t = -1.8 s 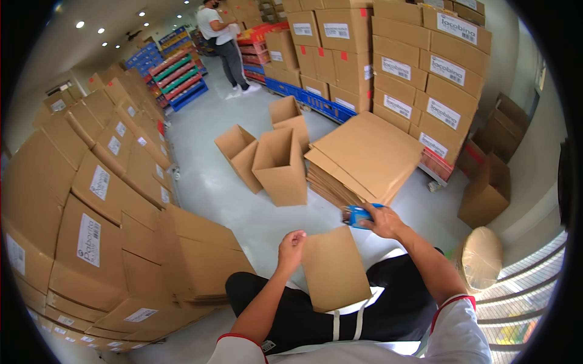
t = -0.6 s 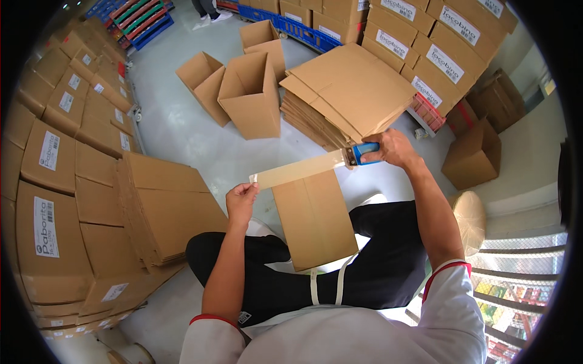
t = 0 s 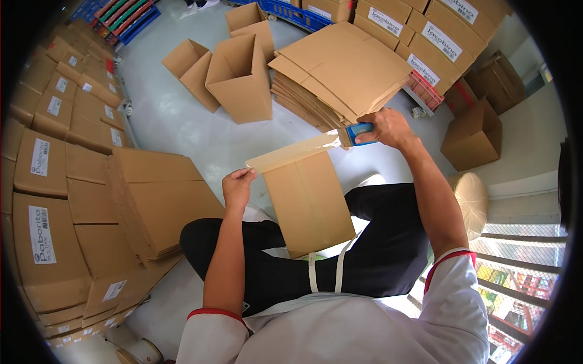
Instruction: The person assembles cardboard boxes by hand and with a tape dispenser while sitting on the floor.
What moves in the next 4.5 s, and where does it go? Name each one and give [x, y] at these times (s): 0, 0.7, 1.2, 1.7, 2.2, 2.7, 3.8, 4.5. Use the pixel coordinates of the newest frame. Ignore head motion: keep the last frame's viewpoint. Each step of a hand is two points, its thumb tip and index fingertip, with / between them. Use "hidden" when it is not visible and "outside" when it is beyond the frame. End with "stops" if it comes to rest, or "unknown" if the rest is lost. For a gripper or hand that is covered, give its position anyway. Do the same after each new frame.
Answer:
blue tape dispenser: [358, 135] [354, 132] [337, 150] [340, 136] [331, 134] [333, 142] [322, 142] [373, 109]
brown cardboard box: [308, 202] [303, 199] [306, 196] [306, 196] [308, 202] [311, 210] [313, 208] [285, 181]
left hand: [253, 169]/[251, 169] [257, 164]/[260, 166] [259, 161]/[261, 160] [266, 158]/[266, 158] [280, 165]/[281, 165] [272, 168]/[278, 168] [268, 167]/[276, 173] [292, 161]/[267, 144]
right hand: [359, 141]/[363, 120] [346, 136]/[360, 132] [327, 143]/[341, 147] [328, 144]/[328, 141] [316, 158]/[321, 154] [324, 155]/[325, 146] [324, 163]/[333, 139] [365, 115]/[373, 109]

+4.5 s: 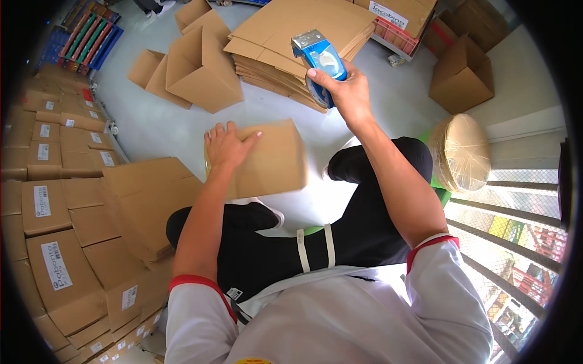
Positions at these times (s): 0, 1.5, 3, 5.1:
blue tape dispenser: [321, 64] [300, 131] [331, 114] [262, 133]
brown cardboard box: [258, 159] [282, 187] stops
left hand: [259, 137]/[234, 127] [252, 136]/[261, 141] [240, 145]/[230, 148] [257, 153]/[266, 148]
right hand: [308, 72]/[324, 64] [305, 130]/[310, 114] [324, 115]/[339, 120] [254, 118]/[259, 125]

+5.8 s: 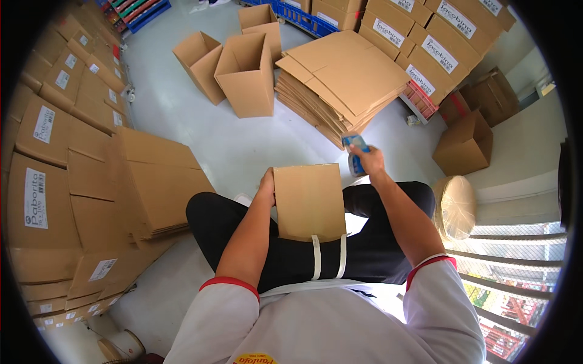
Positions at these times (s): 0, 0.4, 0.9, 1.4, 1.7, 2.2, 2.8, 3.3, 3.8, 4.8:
blue tape dispenser: [356, 153] [346, 147] [349, 139] [355, 119] [333, 111] [338, 122] [326, 123] [329, 122] [346, 112] [343, 132]
brown cardboard box: [309, 202] [296, 142] [282, 124] [270, 136] [231, 144] [236, 95] [240, 82] stops
brown cardboard box blank: [164, 178] [164, 178] [164, 178] [164, 178] [164, 178] [164, 178] [164, 178] [171, 176] [180, 167] [176, 180]
left hand: [277, 166]/[286, 169] [250, 152]/[247, 149] [298, 179]/[288, 154] [257, 167]/[244, 169] [234, 163]/[226, 163] [238, 105]/[230, 109] [156, 162]/[139, 146] [159, 177]/[132, 168] [158, 161]/[155, 159] [151, 198]/[134, 185]
right hand: [347, 148]/[356, 145] [353, 135]/[353, 137] [358, 128]/[357, 129] [366, 109]/[362, 109] [346, 101]/[341, 100] [346, 125]/[341, 117] [332, 126]/[329, 117] [338, 115]/[336, 110] [360, 112]/[356, 101] [353, 117]/[348, 112]

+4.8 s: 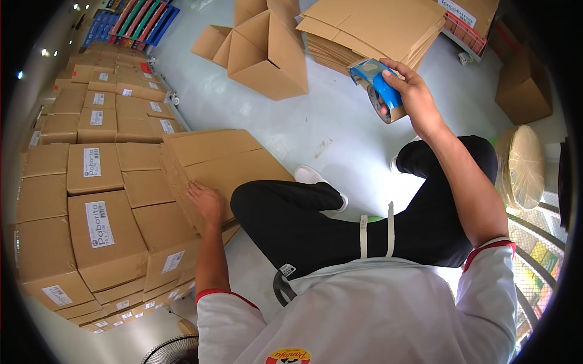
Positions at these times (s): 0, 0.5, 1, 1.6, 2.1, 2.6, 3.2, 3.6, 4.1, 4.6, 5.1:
blue tape dispenser: [378, 87] [373, 73] [378, 66] [359, 98] [345, 121] [356, 146] [360, 115] [361, 121] [363, 120] [364, 122] [363, 113]
brown cardboard box blank: [232, 167] [233, 159] [237, 151] [220, 125] [289, 118] [315, 148] [317, 146] [323, 137] [325, 137] stops
left hand: [212, 188]/[193, 180] [214, 173]/[193, 169] [220, 174]/[198, 162] [189, 132]/[187, 129] [323, 125]/[294, 117] [275, 116]/[257, 125] [268, 117]/[249, 129] [272, 116]/[248, 117] [279, 116]/[245, 121] [278, 117]/[247, 125] [284, 116]/[243, 120]
right hand: [383, 69]/[379, 63] [390, 62]/[380, 55] [393, 58]/[386, 46] [374, 74]/[359, 67] [346, 163]/[340, 128] [360, 192]/[348, 159] [356, 139]/[357, 124] [359, 155]/[354, 125] [361, 150]/[356, 125] [363, 149]/[357, 127] [363, 136]/[356, 118]

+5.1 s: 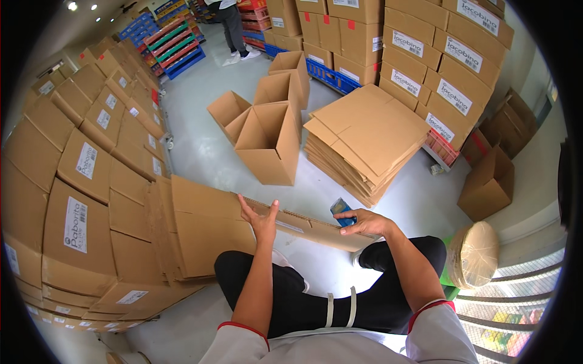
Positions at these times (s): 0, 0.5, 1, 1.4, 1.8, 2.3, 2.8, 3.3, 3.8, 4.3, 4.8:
blue tape dispenser: [343, 214] [342, 212] [346, 196] [352, 199] [362, 193] [345, 200] [339, 204] [343, 208] [330, 206] [337, 201] [370, 173]
brown cardboard box blank: [310, 227] [310, 225] [305, 222] [307, 219] [318, 214] [300, 226] [301, 238] [300, 238] [298, 242] [299, 238] [312, 217]
left hand: [277, 201]/[241, 194] [283, 202]/[246, 192] [275, 210]/[244, 196] [280, 233]/[258, 202] [341, 254]/[334, 235] [322, 218]/[310, 197] [319, 252]/[295, 212] [295, 229]/[289, 204] [281, 202]/[266, 195] [271, 204]/[265, 199] [276, 210]/[266, 207]
right hand: [340, 233]/[336, 217] [339, 226]/[336, 215] [342, 222]/[339, 211] [347, 222]/[345, 209] [350, 211]/[350, 194] [333, 223]/[333, 207] [326, 219]/[329, 208] [309, 248]/[327, 215] [310, 255]/[321, 216] [334, 199]/[334, 191] [365, 183]/[387, 154]

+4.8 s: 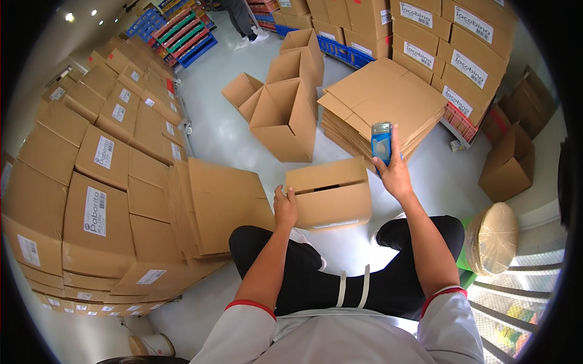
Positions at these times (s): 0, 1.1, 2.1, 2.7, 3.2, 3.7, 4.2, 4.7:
blue tape dispenser: [382, 146] [385, 174] [324, 123] [384, 171] [345, 190] [348, 188] [339, 190] [308, 197]
brown cardboard box blank: [328, 193] [326, 191] [317, 196] [320, 196] stops
left hand: [291, 186]/[282, 184] [294, 191]/[282, 182] [342, 197]/[334, 181] [348, 196]/[340, 180] [347, 203]/[341, 189] [329, 189]/[332, 187] [308, 193]/[309, 197] [288, 200]/[290, 206]
right hand: [378, 157]/[399, 125] [364, 176]/[369, 166] [323, 119]/[329, 118] [392, 152]/[390, 163] [346, 185]/[351, 181] [346, 190]/[350, 179] [334, 193]/[342, 181] [302, 202]/[318, 191]

